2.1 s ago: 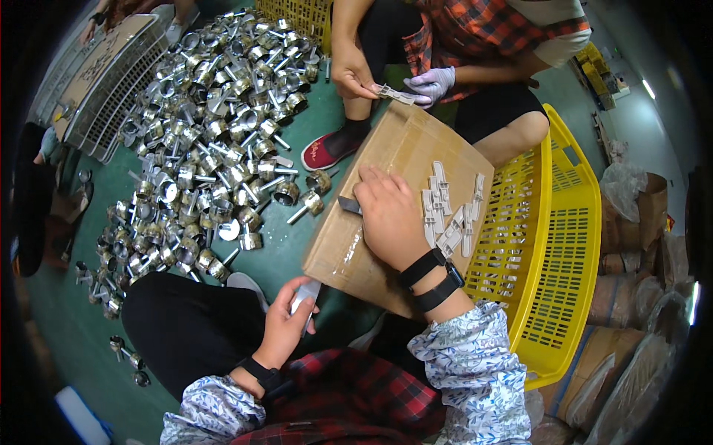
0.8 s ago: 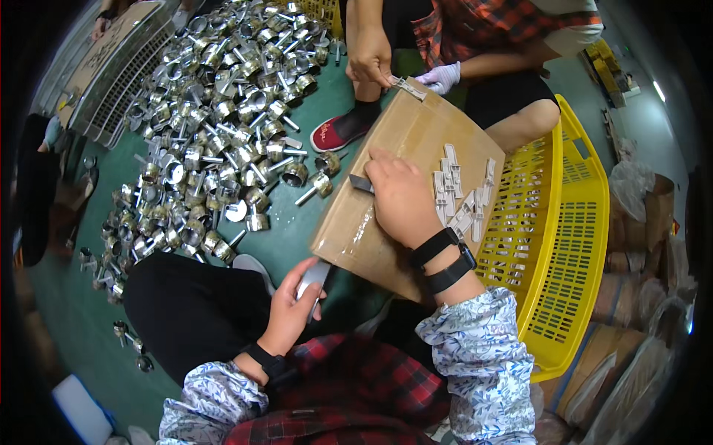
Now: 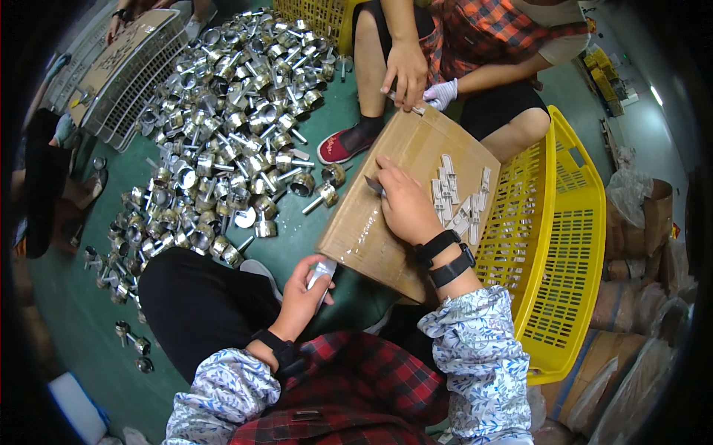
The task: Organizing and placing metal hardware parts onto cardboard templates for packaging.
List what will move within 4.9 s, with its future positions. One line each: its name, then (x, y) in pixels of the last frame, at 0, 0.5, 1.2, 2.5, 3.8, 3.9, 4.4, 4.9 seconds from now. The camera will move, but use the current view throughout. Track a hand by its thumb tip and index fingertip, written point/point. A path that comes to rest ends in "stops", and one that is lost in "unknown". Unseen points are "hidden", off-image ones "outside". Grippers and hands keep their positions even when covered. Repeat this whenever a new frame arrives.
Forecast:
roll of clear tape: (321, 275) (321, 271) (330, 266) (332, 264) (318, 269) stops
flat metal cutting blade: (374, 186) (385, 183) (369, 240) (370, 283) (347, 289) stops
left hand: (328, 276)/(327, 260) (332, 269)/(330, 260) (341, 264)/(338, 256) (342, 264)/(335, 257) (326, 266)/(323, 258) stops
right hand: (389, 194)/(381, 177) (392, 192)/(379, 172) (382, 244)/(361, 224) (383, 287)/(369, 277) (367, 290)/(367, 286) stops

